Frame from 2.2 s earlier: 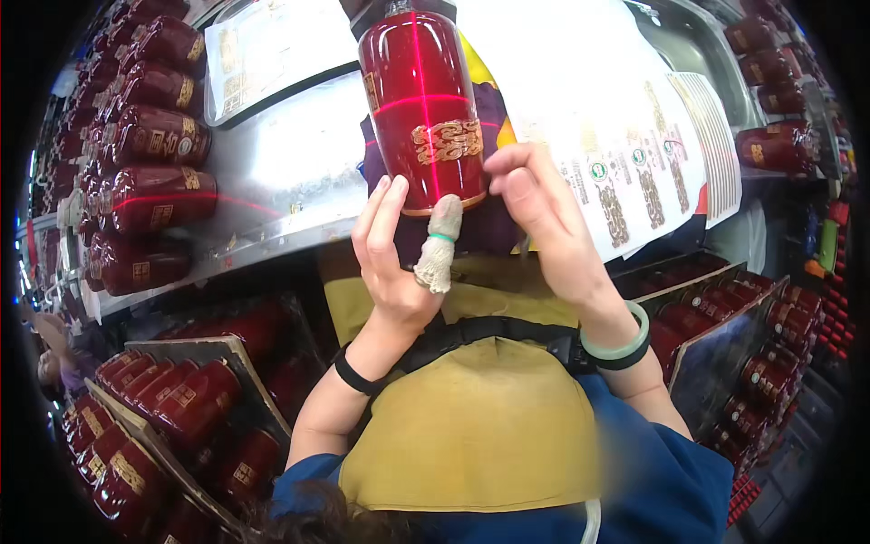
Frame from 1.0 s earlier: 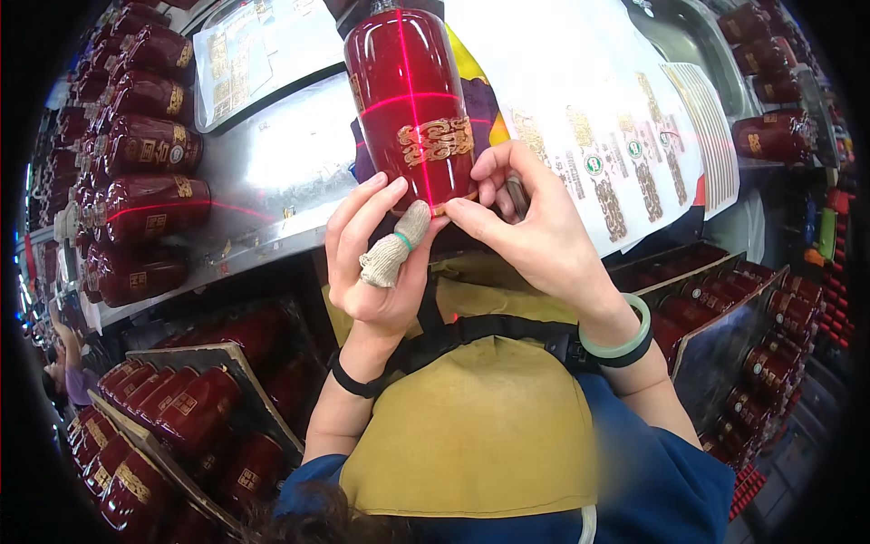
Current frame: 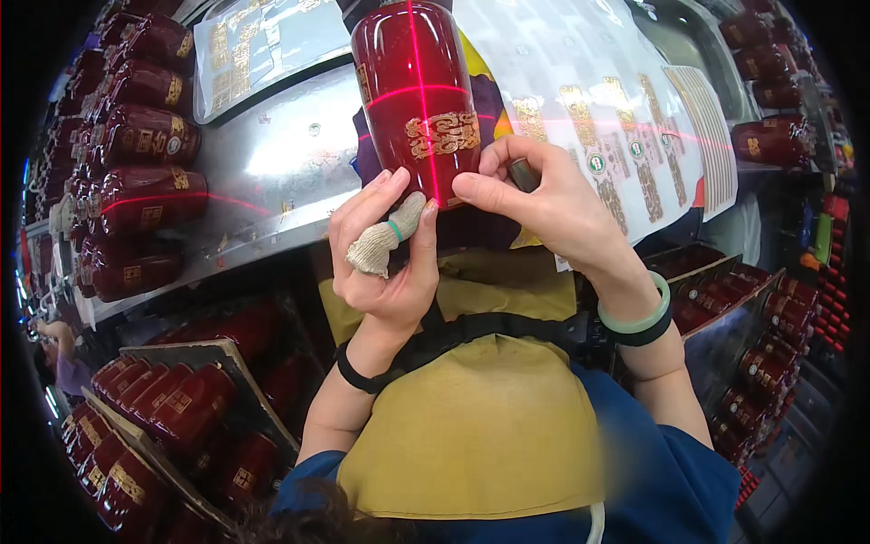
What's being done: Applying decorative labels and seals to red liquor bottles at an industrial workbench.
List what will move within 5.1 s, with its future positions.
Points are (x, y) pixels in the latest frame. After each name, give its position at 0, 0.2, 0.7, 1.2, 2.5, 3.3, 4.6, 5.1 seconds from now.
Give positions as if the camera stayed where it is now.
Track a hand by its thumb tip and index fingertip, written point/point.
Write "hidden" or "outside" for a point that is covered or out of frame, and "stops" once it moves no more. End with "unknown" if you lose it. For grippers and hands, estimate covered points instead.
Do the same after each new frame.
red liquor bottle: (417, 102) (420, 103) (418, 103) (420, 103) (419, 98) (417, 96) (411, 102) (422, 130)
small dark scraper: (523, 174) (519, 176) (524, 175) (519, 189) (471, 229) (487, 217) (498, 216) (550, 106)
left hand: (420, 201)/(402, 181) (424, 202)/(406, 181) (434, 207)/(410, 184) (415, 208)/(395, 185) (430, 194)/(404, 140) (427, 190)/(440, 132) (404, 204)/(365, 146) (370, 53)/(409, 53)
right hand: (453, 194)/(481, 186) (448, 200)/(484, 189) (459, 180)/(476, 186) (450, 199)/(482, 181) (462, 201)/(460, 183) (487, 183)/(489, 170) (498, 185)/(504, 179) (534, 89)/(516, 82)

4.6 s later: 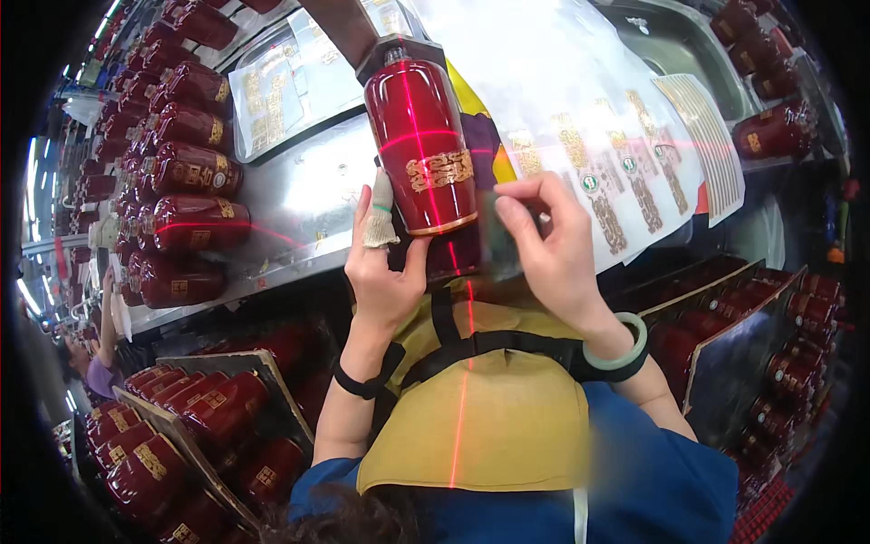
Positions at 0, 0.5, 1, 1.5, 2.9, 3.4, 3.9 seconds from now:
red liquor bottle: (421, 143) (425, 167) (652, 279) (800, 331) hidden hidden hidden
red liquor bottle: hidden (761, 55) (761, 55) (761, 55) (752, 56) (755, 63) (621, 47)
small dark scraper: (500, 237) (515, 138) hidden hidden hidden hidden hidden
left hand: (422, 231)/(385, 182) (382, 104)/(418, 100) (613, 317)/(651, 179) (550, 192)/(560, 131) (428, 136)/(430, 111) (433, 157)/(433, 123) (505, 173)/(485, 47)
right hand: (498, 210)/(503, 204) (492, 128)/(487, 123) (708, 274)/(703, 250) (824, 337)/(821, 340) (771, 47)/(773, 49) (747, 49)/(766, 47) outside/(681, 11)

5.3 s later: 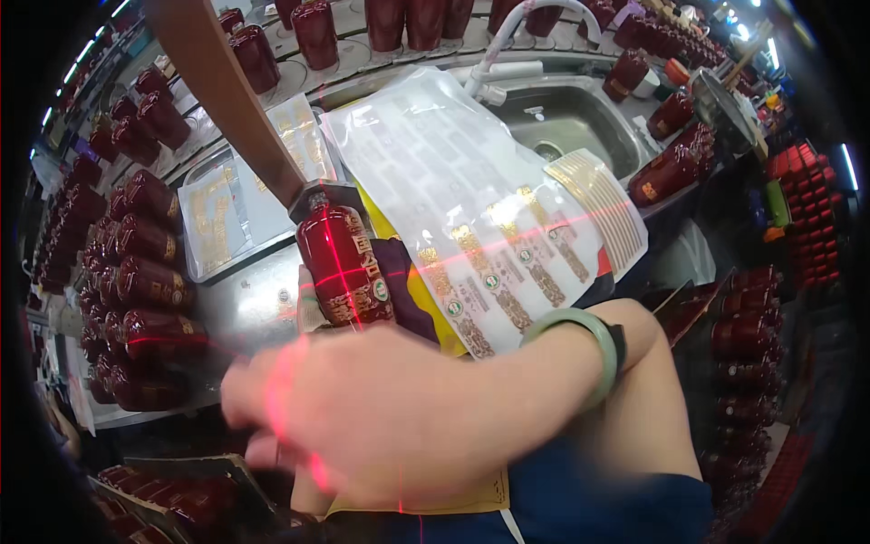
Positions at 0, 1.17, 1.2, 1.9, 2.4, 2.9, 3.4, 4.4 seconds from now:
red liquor bottle: (344, 265) (357, 265) (355, 269) (344, 277) (361, 268) (347, 279) (361, 266) (359, 265)
small dark scraper: hidden (543, 260) (540, 258) hidden hidden hidden hidden (429, 335)
thin gold decal strip: hidden hidden hidden hidden hidden (592, 100) (551, 118) (394, 332)
left hand: (394, 336)/(315, 266) (389, 330)/(329, 267) (387, 331)/(327, 269) (369, 333)/(316, 276) (383, 326)/(328, 269) (376, 333)/(313, 283) (386, 337)/(323, 283) (372, 338)/(328, 295)
right hand: (274, 448)/(269, 411) (506, 263)/(512, 268) (506, 259)/(512, 264) (591, 161)/(601, 165) (617, 155)/(620, 159) (592, 94)/(593, 99) (559, 119)/(563, 123) (390, 336)/(400, 334)

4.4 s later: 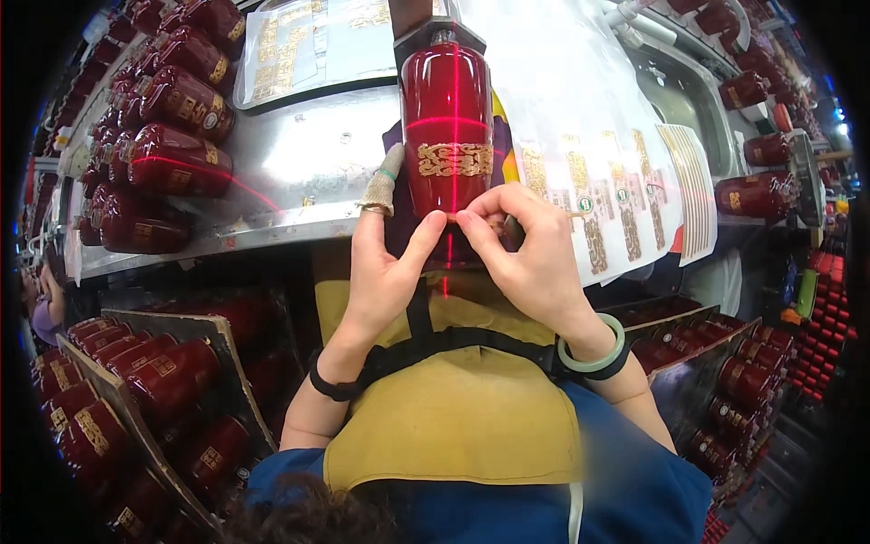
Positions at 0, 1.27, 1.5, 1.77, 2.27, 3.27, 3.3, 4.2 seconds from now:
small dark scraper: (513, 233) (527, 229) (528, 229) (527, 229) (525, 228) (547, 220) stops
right hand: (467, 219)/(478, 222) (475, 217)/(487, 218) (476, 217)/(488, 218) (475, 217)/(488, 218) (474, 215)/(490, 218) (504, 220)/(509, 225) (503, 221)/(509, 225) (503, 214)/(512, 218)

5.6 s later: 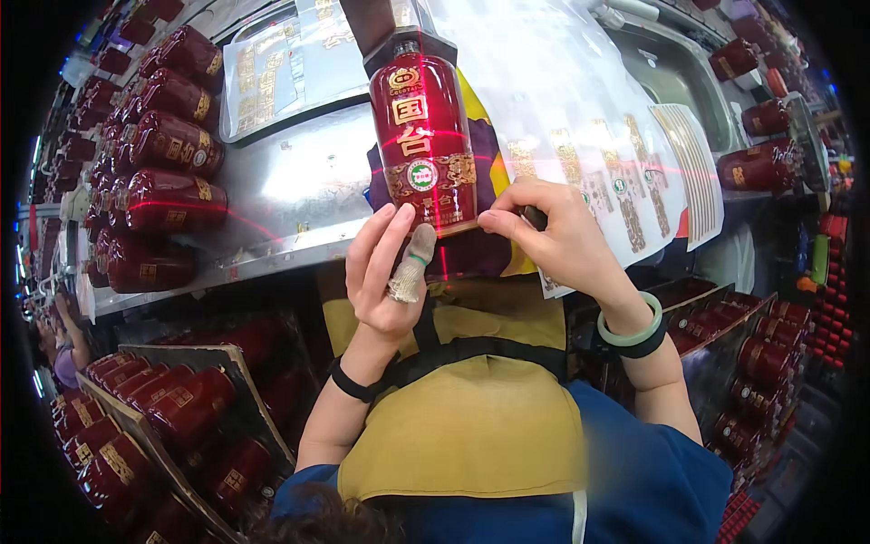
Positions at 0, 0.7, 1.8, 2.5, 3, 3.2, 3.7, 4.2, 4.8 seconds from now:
small dark scraper: (534, 216) (532, 216) (531, 218) (531, 217) (524, 217) (524, 217) (527, 214) (506, 216) (514, 213)
thin gold decal strip: (457, 227) (462, 226) (453, 228) (451, 230) (445, 229) (446, 228) (460, 225) (437, 232) (439, 231)
left hand: (422, 231)/(413, 214) (431, 226)/(427, 215) (413, 231)/(404, 209) (417, 231)/(406, 211) (420, 226)/(408, 213) (415, 230)/(409, 212) (439, 225)/(430, 209) (412, 230)/(401, 211) (463, 236)/(406, 203)
right hand: (485, 221)/(496, 219) (485, 218)/(496, 216) (481, 221)/(494, 221) (481, 218)/(493, 219) (473, 221)/(487, 219) (472, 218)/(487, 216) (475, 217)/(494, 217) (451, 222)/(472, 217) (518, 192)/(511, 176)

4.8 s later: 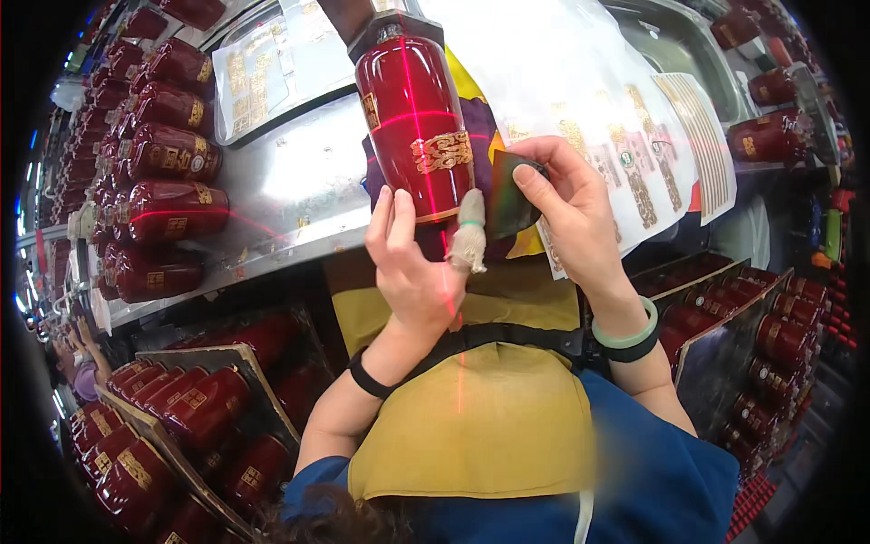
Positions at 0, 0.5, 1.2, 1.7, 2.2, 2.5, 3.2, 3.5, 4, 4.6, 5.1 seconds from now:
red liquor bottle: (415, 128) (414, 125) (412, 123) (408, 127) (412, 128) (428, 121) (587, 229) (743, 378) (735, 425) hidden hidden
small dark scraper: (514, 193) (478, 234) (483, 232) (480, 230) (491, 226) (536, 177) (696, 193) hidden hidden hidden hidden
thin gold decal strip: (436, 216) (432, 216) (431, 216) (430, 216) (437, 214) (452, 207) hidden hidden hidden hidden hidden
left hand: (464, 220)/(401, 190) (421, 207)/(394, 157) (432, 201)/(445, 159) (408, 212)/(390, 168) (407, 219)/(378, 175) (395, 160)/(349, 118) (591, 284)/(582, 150) (657, 253)/(674, 141) (622, 196)/(645, 144) (550, 142)/(558, 92) (450, 132)/(454, 91)
right hand: (517, 171)/(508, 154) (471, 203)/(475, 192) (478, 196)/(479, 189) (477, 194)/(481, 186) (492, 192)/(495, 187) (529, 147)/(525, 141) (681, 211)/(670, 196) (775, 398)/(771, 391) (756, 435)/(751, 440) unknown

